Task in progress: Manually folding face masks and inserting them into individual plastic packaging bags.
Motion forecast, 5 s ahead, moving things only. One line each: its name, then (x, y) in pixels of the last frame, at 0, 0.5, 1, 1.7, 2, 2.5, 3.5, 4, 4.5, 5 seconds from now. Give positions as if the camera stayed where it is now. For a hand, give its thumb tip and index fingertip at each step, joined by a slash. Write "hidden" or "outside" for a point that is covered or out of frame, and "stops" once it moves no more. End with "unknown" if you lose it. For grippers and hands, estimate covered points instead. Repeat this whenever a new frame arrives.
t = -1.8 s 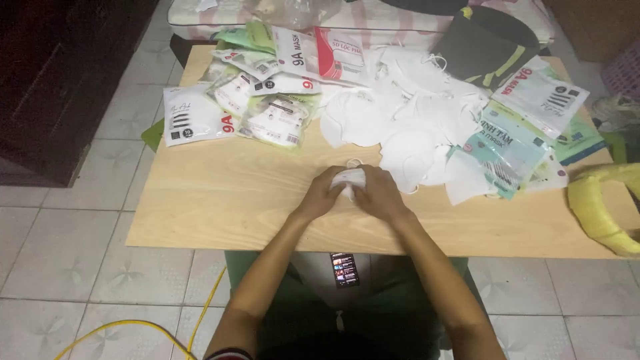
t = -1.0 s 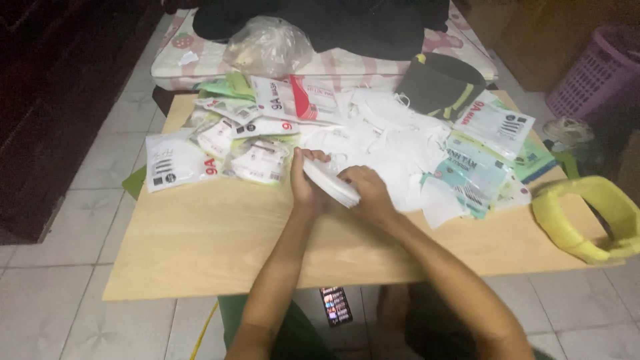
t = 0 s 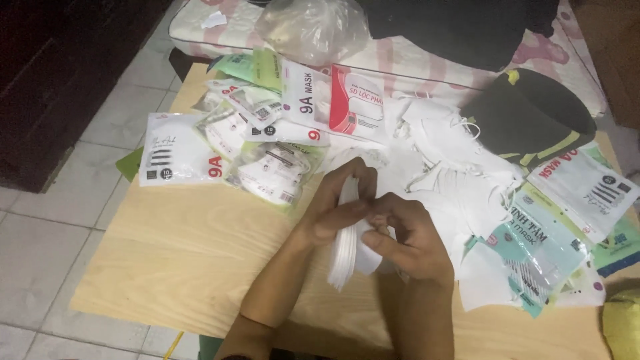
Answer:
stack of white face masks: (350, 238) (364, 236) (366, 251) (374, 251) (375, 253) (377, 252) (379, 249) (374, 243) stops
left hand: (369, 201)/(363, 196) (378, 209)/(375, 195) (376, 229)/(377, 211) (389, 231)/(381, 209) (385, 234)/(383, 211) (388, 233)/(382, 210) (375, 224)/(376, 208) (369, 215)/(372, 202) (370, 214)/(371, 202) (363, 212)/(372, 203)
right hand: (368, 237)/(364, 219) (375, 245)/(382, 226) (375, 259)/(379, 245) (371, 281)/(377, 245) (376, 282)/(378, 245) (381, 263)/(395, 251) (377, 271)/(379, 247) (381, 266)/(395, 263) (374, 284)/(377, 257) (374, 271)/(385, 255)

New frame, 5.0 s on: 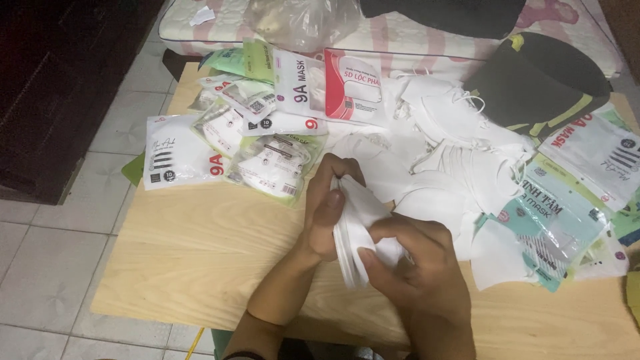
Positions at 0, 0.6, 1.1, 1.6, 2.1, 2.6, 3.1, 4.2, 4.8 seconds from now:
left hand: (340, 198)/(354, 188) (341, 195)/(354, 186) (342, 199)/(356, 188) (338, 195)/(353, 187) (349, 202)/(364, 190) stops
right hand: (362, 257)/(371, 239) (380, 252)/(365, 238) (365, 263)/(366, 236) (377, 251)/(366, 238) (356, 268)/(365, 241) (378, 246)/(381, 229) (357, 265)/(365, 236) (378, 251)/(363, 236) (363, 251)/(373, 234)

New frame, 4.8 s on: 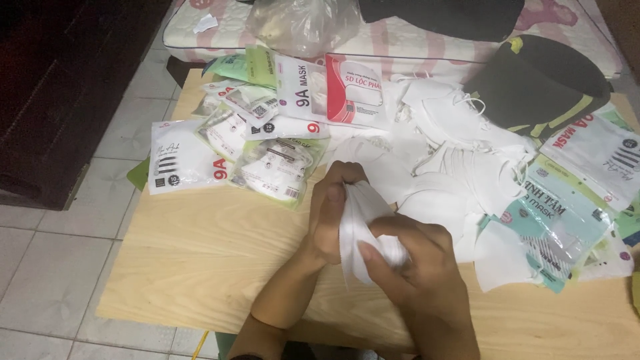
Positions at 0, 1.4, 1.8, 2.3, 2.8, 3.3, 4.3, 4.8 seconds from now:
stack of white face masks: (365, 230) (359, 240) (368, 252) (357, 286) (376, 290) (348, 268) (277, 319) (358, 340)
teal plastic mask bag: (548, 224) (548, 224) (548, 224) (548, 224) (548, 224) (533, 208) (356, 198) (357, 200)
left hand: (336, 192)/(366, 191) (362, 239)/(353, 213) (346, 263)/(336, 242) (350, 291)/(360, 280) (362, 297)/(360, 258) (335, 271)/(334, 255) (254, 326)/(255, 307) (342, 334)/(352, 308)
right hand: (363, 250)/(373, 233) (369, 222)/(374, 193) (376, 267)/(403, 244) (370, 295)/(373, 267) (402, 307)/(404, 273) (554, 228)/(576, 239) (397, 227)/(388, 210) outside/(372, 315)

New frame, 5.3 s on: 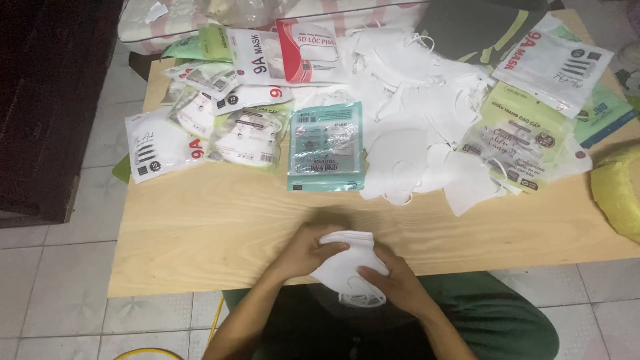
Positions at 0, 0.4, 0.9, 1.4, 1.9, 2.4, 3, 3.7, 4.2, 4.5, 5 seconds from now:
stack of white face masks: (349, 264) (377, 227) (363, 206) (363, 188) (358, 199) (356, 198) (342, 194) (330, 183) (337, 198) (324, 208) (274, 211)
teal plastic mask bag: (326, 146) (330, 143) (329, 147) (358, 171) (355, 195) (349, 193) (337, 188) (331, 178) (338, 197) (324, 207) (272, 209)
left hand: (343, 247)/(349, 237) (323, 186)/(324, 168) (326, 177)/(329, 174) (371, 218)/(376, 219) (334, 212)/(319, 192) (330, 212)/(323, 189) (338, 223)/(327, 195) (341, 224)/(328, 202) (357, 254)/(342, 223) (340, 260)/(325, 226) (289, 266)/(284, 241)
right hand: (363, 272)/(359, 246) (390, 246)/(384, 237) (369, 218)/(368, 216) (373, 217)/(370, 210) (365, 219)/(379, 201) (366, 242)/(363, 231) (358, 245)/(357, 246) (387, 232)/(384, 230) (373, 230)/(368, 239) (354, 231)/(348, 241) (286, 238)/(285, 229)

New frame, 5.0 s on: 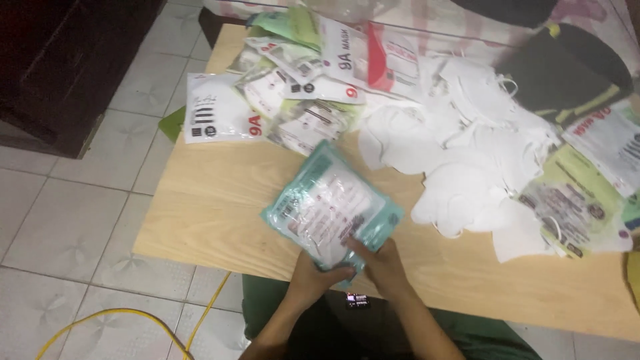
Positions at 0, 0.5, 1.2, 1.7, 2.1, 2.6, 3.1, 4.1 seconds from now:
stack of white face masks: (330, 213) (333, 40) (337, 50) stops
teal plastic mask bag: (331, 211) (332, 40) (337, 50) stops
small bunch of white face masks: hidden (383, 140) (383, 140) (390, 140) (401, 191) (386, 191) (366, 153) (355, 142)
left hand: (348, 273)/(342, 246) (307, 266)/(283, 234) (411, 187)/(418, 179) (413, 168)/(417, 160) (428, 191)/(421, 195) (401, 175)/(402, 167) (357, 144)/(358, 137) (359, 134)/(355, 129)
right hand: (352, 245)/(349, 236) (356, 69)/(351, 79) (473, 273)/(473, 265) (474, 271)/(479, 265) (411, 229)/(442, 196) (420, 197)/(425, 187) (433, 173)/(442, 166) (369, 164)/(365, 155)

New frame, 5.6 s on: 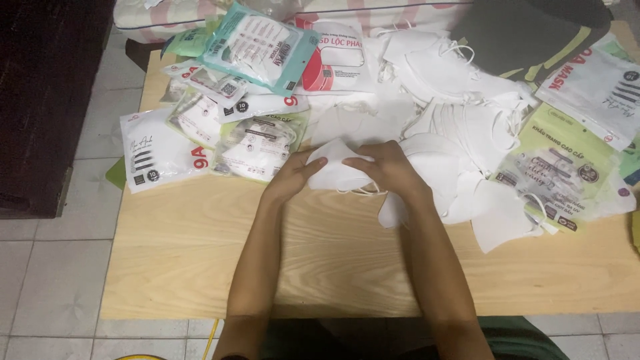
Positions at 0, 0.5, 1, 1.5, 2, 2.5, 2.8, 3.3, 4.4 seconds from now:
small bunch of white face masks: (338, 167) (309, 140) (297, 132) (289, 129) (286, 127) (314, 131) (327, 131) (332, 134) (333, 138)
single white face mask: (375, 122) (375, 122) (375, 122) (383, 123) (385, 114) (346, 126) (338, 128) (337, 132) (338, 136)
left hand: (321, 157)/(330, 152) (287, 135)/(289, 129) (274, 132)/(277, 122) (268, 130)/(271, 122) (264, 129)/(267, 121) (288, 129)/(293, 119) (280, 124)/(299, 114) (313, 133)/(317, 130) (298, 150)/(317, 143)
right hand: (345, 159)/(354, 160) (377, 136)/(388, 125) (366, 153)/(386, 128) (370, 156)/(380, 135) (412, 126)/(420, 120) (339, 160)/(343, 157) (322, 163)/(330, 155) (321, 163)/(329, 156) (343, 141)/(364, 112)

